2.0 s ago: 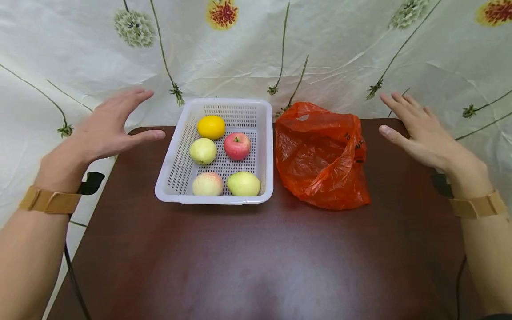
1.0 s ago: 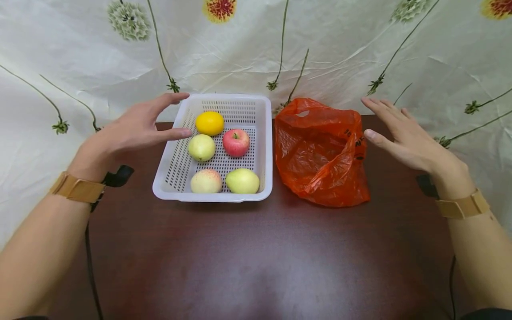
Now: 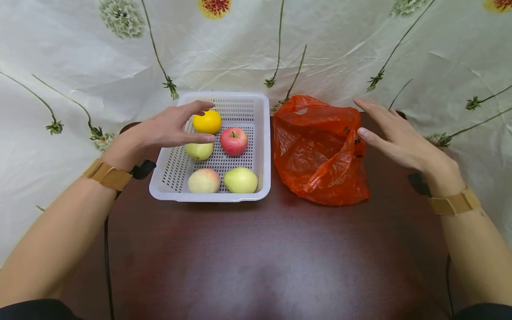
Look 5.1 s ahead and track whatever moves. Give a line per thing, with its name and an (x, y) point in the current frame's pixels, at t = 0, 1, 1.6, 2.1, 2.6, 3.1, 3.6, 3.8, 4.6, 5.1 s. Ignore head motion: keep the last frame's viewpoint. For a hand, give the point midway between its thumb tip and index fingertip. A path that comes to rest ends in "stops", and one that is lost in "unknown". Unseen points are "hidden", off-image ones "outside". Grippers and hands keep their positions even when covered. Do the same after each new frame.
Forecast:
left hand: (204, 122) (217, 129) (222, 131) (225, 130) (228, 136) (230, 141) stops
right hand: (350, 119) (344, 118) (344, 120) (344, 117) (344, 116) (344, 116) (340, 116) (338, 117) (339, 124) (340, 123)

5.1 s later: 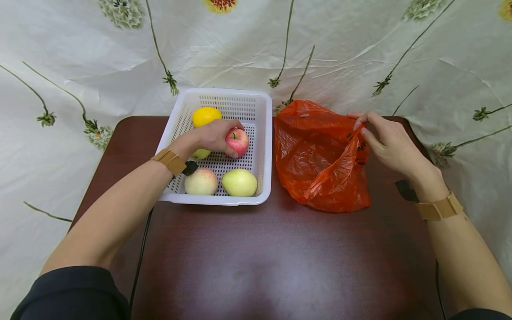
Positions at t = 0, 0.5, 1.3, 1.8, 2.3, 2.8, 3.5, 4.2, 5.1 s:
red apple: (237, 142) (237, 140) (239, 135) (244, 131) (250, 130) (261, 130) (280, 135) (296, 140) (313, 142)
left hand: (232, 144) (232, 142) (235, 137) (240, 134) (246, 133) (257, 134) (275, 137) (291, 143) (306, 145)

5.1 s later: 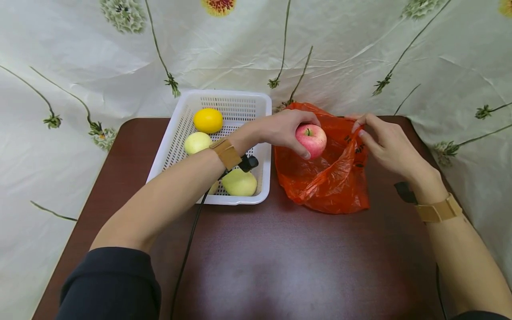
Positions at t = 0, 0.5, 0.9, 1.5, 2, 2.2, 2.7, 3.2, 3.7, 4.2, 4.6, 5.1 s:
red apple: (310, 141) (316, 143) (319, 147) (325, 153) (327, 153) (327, 155) (325, 157) (320, 161) (316, 162) (315, 164) stops
left hand: (304, 144) (310, 146) (311, 150) (317, 156) (319, 156) (319, 157) (317, 158) (312, 160) stops

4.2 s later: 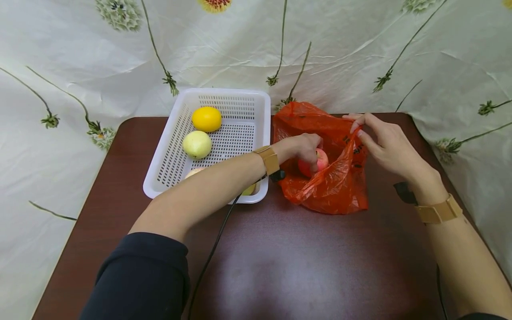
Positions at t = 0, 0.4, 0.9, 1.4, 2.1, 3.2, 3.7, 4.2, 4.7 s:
left hand: (307, 162) (307, 163) (308, 160) (300, 142) (289, 139) (243, 131) (230, 133) (225, 142) (224, 156)
right hand: (343, 132) (343, 133) (341, 134) (335, 135) (333, 136) (329, 134) stops

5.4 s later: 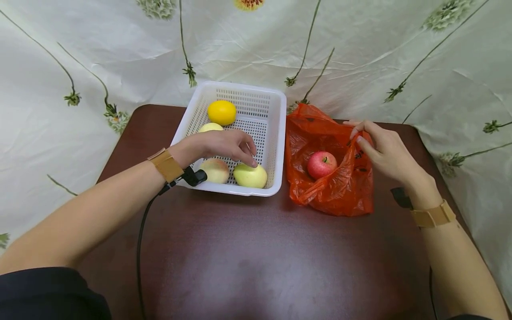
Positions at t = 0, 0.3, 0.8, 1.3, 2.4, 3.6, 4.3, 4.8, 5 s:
large yellow-green pear: (250, 176) (250, 176) (250, 177) (250, 177) (251, 162) (265, 138) (278, 135) (287, 136) (291, 136)
left hand: (245, 161) (246, 164) (247, 172) (245, 175) (247, 159) (259, 134) (272, 131) (281, 130) (286, 131)

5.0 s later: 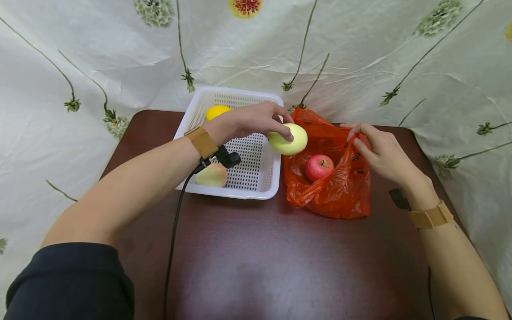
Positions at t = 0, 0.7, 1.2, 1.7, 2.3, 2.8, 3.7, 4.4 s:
large yellow-green pear: (288, 140) (304, 144) (309, 144) (311, 143) (311, 140) (311, 140) (310, 142) (308, 146)
left hand: (283, 134) (299, 139) (304, 139) (305, 139) (305, 137) (306, 140) (306, 138) (304, 142)

